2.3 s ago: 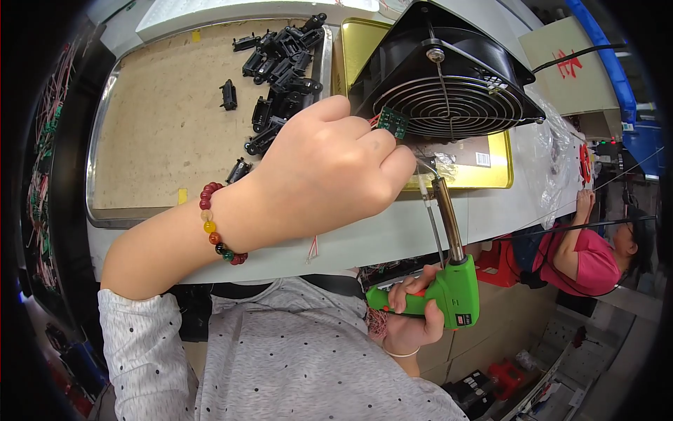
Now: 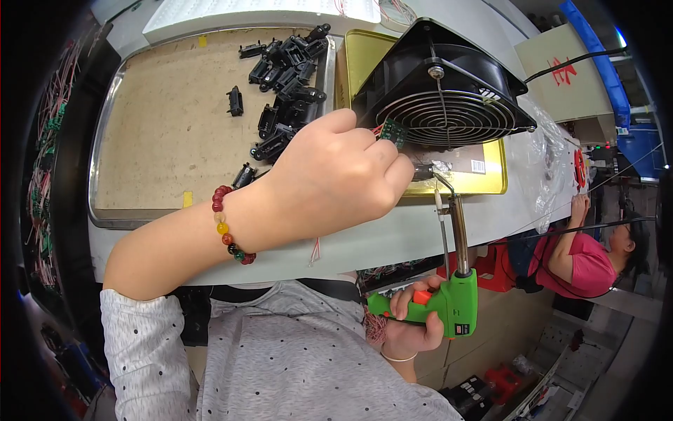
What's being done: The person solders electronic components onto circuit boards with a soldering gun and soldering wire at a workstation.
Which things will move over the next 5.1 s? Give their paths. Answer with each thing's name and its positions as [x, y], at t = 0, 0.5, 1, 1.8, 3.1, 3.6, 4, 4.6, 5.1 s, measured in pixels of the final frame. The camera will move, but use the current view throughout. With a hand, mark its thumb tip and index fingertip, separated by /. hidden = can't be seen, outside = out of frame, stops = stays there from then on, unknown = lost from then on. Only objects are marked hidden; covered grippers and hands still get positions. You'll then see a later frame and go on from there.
green soldering gun: [454, 302] [455, 298] [456, 298] [476, 289] [465, 312] [476, 312] [466, 307] [465, 307] [472, 312]
left hand: [374, 168]/[380, 165] [374, 169]/[380, 164] [373, 171]/[379, 165] [452, 390]/[452, 394] unknown
right hand: [435, 318]/[431, 279] [436, 316]/[431, 277] [438, 313]/[435, 275] [446, 314]/[443, 278] [446, 328]/[451, 285] [459, 326]/[464, 286] [442, 327]/[442, 283] [439, 323]/[443, 279] [445, 325]/[453, 282]

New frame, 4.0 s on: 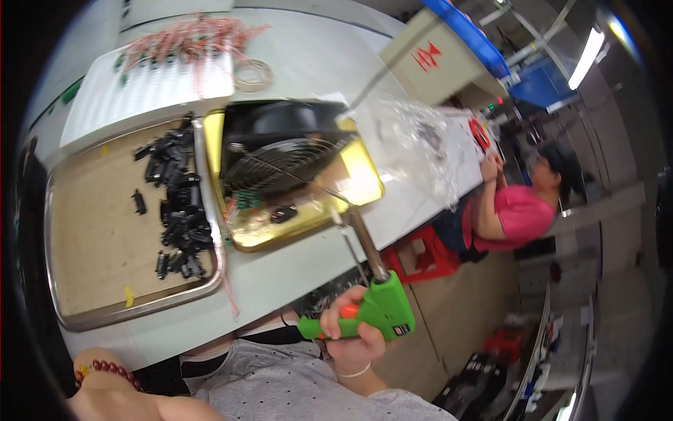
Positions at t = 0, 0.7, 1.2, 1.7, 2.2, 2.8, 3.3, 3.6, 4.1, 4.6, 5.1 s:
green soldering gun: [385, 305] [384, 305] [390, 307] [387, 304] [387, 302] [365, 288] [346, 289] [346, 291] [339, 283] [385, 296] [403, 298]
green circuit board with wires and black holder: [248, 198] [248, 198] [248, 198] [248, 198] [248, 198] [245, 210] [241, 209] [240, 221] [252, 211] [262, 198] [182, 214]
right hand: [371, 330]/[355, 294] [366, 327]/[353, 290] [370, 327]/[362, 289] [366, 322]/[358, 286] [366, 321]/[357, 285] [344, 309]/[342, 274] [334, 307]/[326, 274] [329, 308]/[317, 274] [325, 300]/[318, 268] [365, 311]/[350, 286] [386, 312]/[379, 279]

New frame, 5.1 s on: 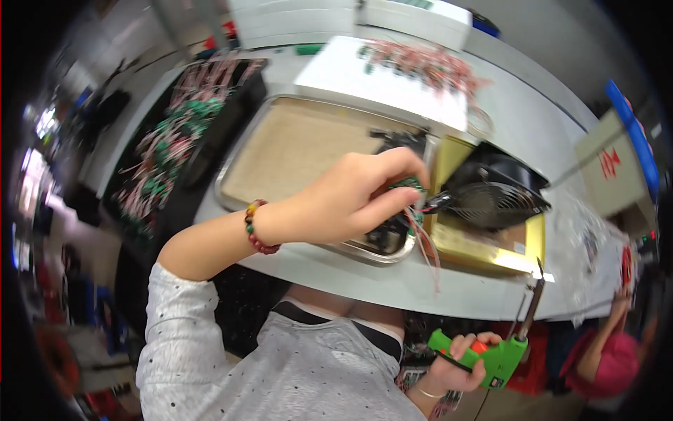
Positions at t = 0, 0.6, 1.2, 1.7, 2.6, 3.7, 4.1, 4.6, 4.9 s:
green circuit board with wires and black holder: [413, 191] [198, 55] [210, 102] hidden hidden hidden hidden hidden hidden
black plastic holder: [356, 168] [356, 168] [356, 168] [352, 166] [346, 161] [449, 236] [446, 233] stops
black plastic holder: hidden hidden hidden hidden [379, 150] [379, 150] [379, 150] [374, 153] [361, 148]
left hand: [409, 195]/[413, 183] [191, 54]/[196, 56] [210, 111]/[200, 107] [356, 179]/[361, 174] [340, 166]/[340, 155] [433, 239]/[438, 230] [433, 236]/[433, 229] [372, 153]/[376, 142] [360, 156]/[357, 152]

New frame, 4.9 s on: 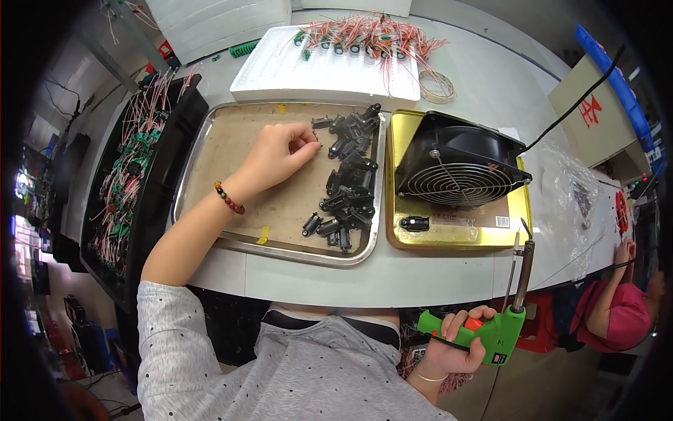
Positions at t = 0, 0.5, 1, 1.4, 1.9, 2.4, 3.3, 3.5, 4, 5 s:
black plastic holder: [312, 141] [303, 156] [445, 226] stops
green circuit board with wires and round disc: hidden hidden hidden hidden hidden hidden [309, 18] outside [399, 235] [381, 221]
left hand: [312, 151]/[309, 147] [296, 152]/[303, 141] [425, 230]/[431, 220] [432, 231]/[434, 222] [420, 256]/[447, 239] [394, 283]/[421, 273] [311, 20]/[307, 22] outside [413, 239]/[406, 257] [400, 230]/[398, 231]

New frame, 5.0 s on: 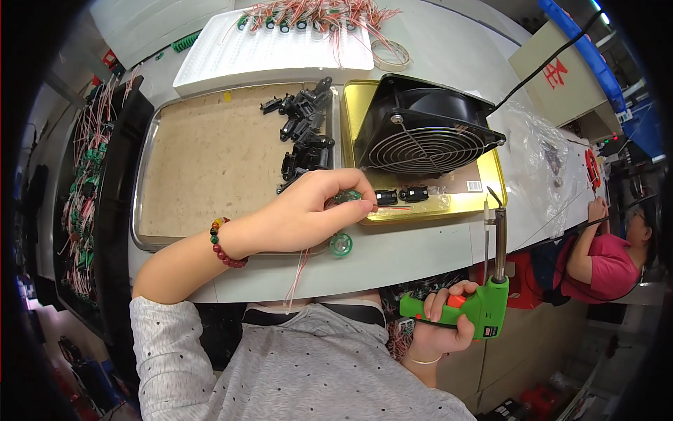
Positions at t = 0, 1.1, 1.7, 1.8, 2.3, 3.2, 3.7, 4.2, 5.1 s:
green soldering gun: [485, 306] [478, 304] [455, 308] [454, 310] [448, 307] [436, 313] [436, 309] [438, 315] [440, 314]
left hand: [367, 207]/[365, 208] [372, 195]/[359, 202] [377, 187]/[363, 203] [379, 190]/[362, 202] unknown
right hand: [464, 317]/[470, 282] [456, 320]/[461, 284] [432, 325]/[434, 286] [431, 325]/[431, 287] [426, 320]/[422, 287] [409, 325]/[411, 294] [409, 319]/[412, 290] [412, 327]/[417, 292] [414, 327]/[421, 290]

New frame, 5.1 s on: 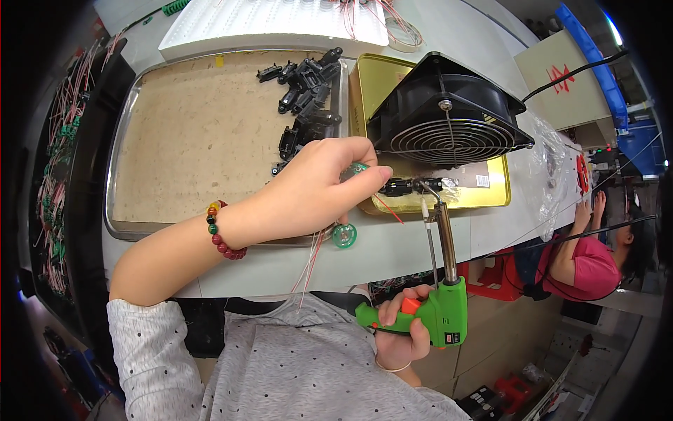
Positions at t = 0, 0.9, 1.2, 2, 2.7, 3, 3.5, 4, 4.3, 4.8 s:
green circuit board with wires and round disc: hidden [359, 175] [357, 176] [355, 182] [352, 185] stops

